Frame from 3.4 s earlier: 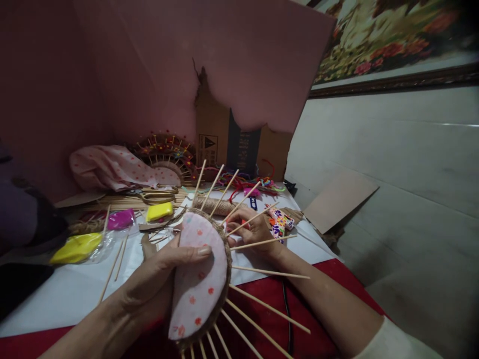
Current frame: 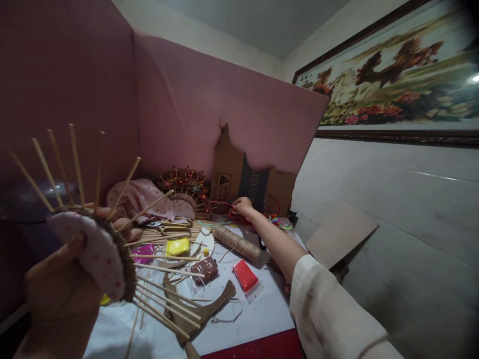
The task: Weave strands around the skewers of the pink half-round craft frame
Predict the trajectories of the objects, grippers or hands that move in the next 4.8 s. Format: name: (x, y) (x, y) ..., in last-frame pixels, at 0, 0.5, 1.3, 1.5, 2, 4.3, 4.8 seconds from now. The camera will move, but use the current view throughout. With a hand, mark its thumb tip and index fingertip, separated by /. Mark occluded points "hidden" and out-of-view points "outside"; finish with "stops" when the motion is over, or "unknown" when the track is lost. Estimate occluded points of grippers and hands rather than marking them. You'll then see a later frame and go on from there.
pink half-round craft frame with skewers: hidden hidden (195, 273) (220, 295) (230, 284) (250, 245) (250, 243)
right hand: (228, 205)/(229, 203) (243, 192)/(239, 189) (252, 249)/(244, 253) (246, 272)/(243, 239) (252, 293)/(245, 261) (266, 256)/(257, 248) (265, 255)/(255, 253)

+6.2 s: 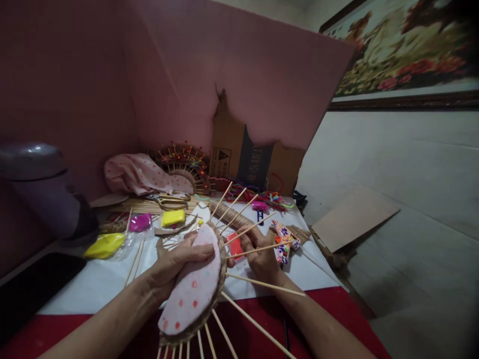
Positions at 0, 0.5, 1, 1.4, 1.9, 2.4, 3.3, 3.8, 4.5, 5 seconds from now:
pink half-round craft frame with skewers: (196, 284) (203, 287) (203, 287) (202, 289) (202, 298) (209, 313) (204, 311) (206, 312) (212, 316) (212, 305)
thin twine strand: hidden hidden (248, 231) (258, 234) hidden hidden (255, 237) (260, 236) hidden hidden
left hand: (216, 250)/(216, 245) (223, 258)/(222, 250) (226, 264)/(228, 252) (225, 265)/(226, 253) (225, 277)/(230, 262) (235, 283)/(242, 268) (234, 284)/(231, 278) (232, 293)/(228, 285) (240, 289)/(245, 285) (241, 276)/(235, 269)
right hand: (241, 234)/(237, 238) (244, 232)/(240, 234) (251, 227)/(249, 228) (275, 220)/(272, 220) (245, 231)/(242, 236) (235, 238)/(231, 243) (267, 212)/(266, 216) (272, 213)/(274, 217) (224, 254)/(226, 258) (234, 244)/(234, 250)

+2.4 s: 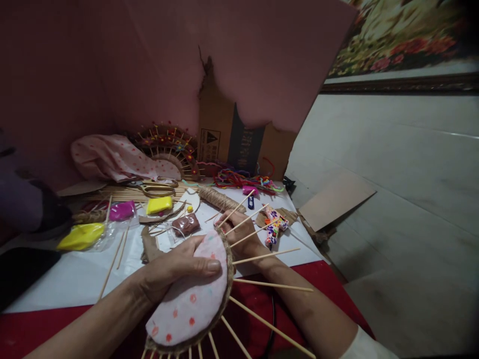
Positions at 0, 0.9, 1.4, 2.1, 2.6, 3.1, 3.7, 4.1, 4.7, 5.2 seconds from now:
pink half-round craft frame with skewers: (195, 296) (192, 294) (194, 295) (199, 299) (199, 289) (197, 280) (205, 285) (205, 283) (200, 282) (199, 278)
left hand: (222, 266)/(230, 251) (222, 267)/(219, 261) (220, 275)/(216, 267) (228, 271)/(233, 266) (229, 259)/(223, 252) (222, 245)/(216, 230) (232, 255)/(227, 240) (229, 253)/(225, 240) (226, 250)/(221, 235) (221, 243)/(214, 229)
right hand: (224, 222)/(220, 227) (256, 195)/(255, 199) (261, 195)/(263, 199) (213, 239)/(215, 242) (223, 228)/(224, 233) (228, 224)/(231, 226) (248, 201)/(252, 207) (254, 203)/(260, 207) (250, 205)/(256, 211) (225, 245)/(235, 244)

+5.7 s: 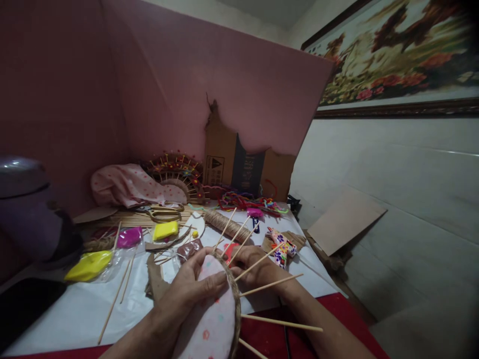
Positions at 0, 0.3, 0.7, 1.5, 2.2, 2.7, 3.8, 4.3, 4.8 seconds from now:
pink half-round craft frame with skewers: (211, 311) (211, 311) (210, 306) (205, 303) (206, 306) stops
thin twine strand: hidden hidden hidden (246, 242) (240, 252) (241, 252) (238, 260) (235, 263) (233, 266)
left hand: (228, 272)/(222, 259) (231, 271)/(224, 259) (227, 263)/(218, 259) (224, 258)/(214, 247) (223, 263)/(213, 243) (224, 264)/(214, 247) (224, 259)/(210, 247) (221, 265)/(210, 245) (222, 265)/(209, 244)
right hand: (233, 271)/(237, 273) (233, 270)/(235, 272) (232, 260)/(239, 265) (259, 233)/(262, 238) (250, 248)/(256, 250) (253, 250)/(257, 252) (248, 259)/(257, 260) (232, 285)/(246, 281) (240, 270)/(250, 269)

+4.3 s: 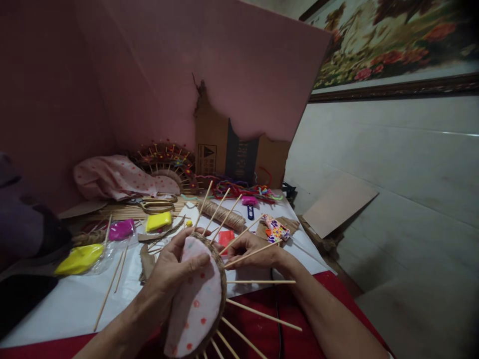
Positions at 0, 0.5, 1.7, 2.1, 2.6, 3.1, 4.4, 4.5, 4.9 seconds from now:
pink half-round craft frame with skewers: (196, 295) (195, 295) (197, 295) (197, 294) (196, 296) (194, 304) (188, 289) stops
thin twine strand: (228, 250) (225, 253) (224, 261) (226, 262) hidden hidden (230, 241) (235, 243) (234, 236)
left hand: (211, 252)/(201, 234) (211, 253)/(198, 232) (210, 253)/(199, 235) (212, 254)/(200, 239) (211, 253)/(200, 241) (211, 262)/(206, 235) (210, 251)/(197, 242) (210, 250)/(196, 242) (209, 254)/(198, 245)
right hand: (224, 270)/(239, 266) (232, 256)/(243, 254) (246, 261)/(231, 261) (238, 274)/(236, 278) (233, 275)/(232, 279) (227, 257)/(229, 262) (245, 247)/(247, 250) (252, 240)/(255, 242) (246, 224)/(251, 227)

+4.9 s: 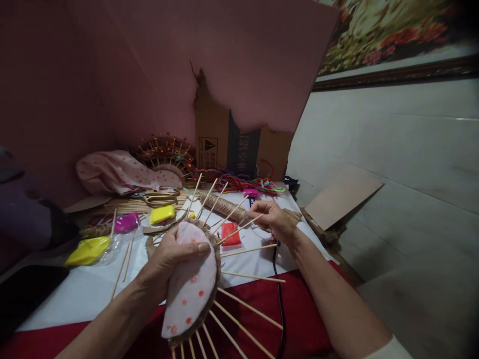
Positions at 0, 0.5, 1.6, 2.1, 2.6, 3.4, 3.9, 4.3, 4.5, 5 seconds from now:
pink half-round craft frame with skewers: (191, 280) (196, 279) (196, 279) (197, 280) (192, 271) (194, 274) (197, 276) (197, 276) (196, 274) (192, 268)
thin twine strand: (237, 227) hidden (227, 245) (238, 229) (230, 245) hidden hidden hidden hidden (245, 229)
left hand: (212, 245)/(201, 236) (207, 244)/(202, 241) (207, 246)/(201, 241) (213, 247)/(204, 238) (201, 237)/(193, 234) (206, 241)/(201, 237) (208, 244)/(200, 240) (208, 242)/(199, 239) (206, 241)/(198, 237) (203, 236)/(193, 232)
right hand: (248, 216)/(253, 219) (227, 270)/(232, 270) (237, 242)/(238, 249) (259, 210)/(263, 220) (238, 240)/(250, 238) (229, 244)/(231, 241) (227, 256)/(231, 254) (228, 257)/(229, 256) (232, 250)/(233, 249) (261, 206)/(266, 214)

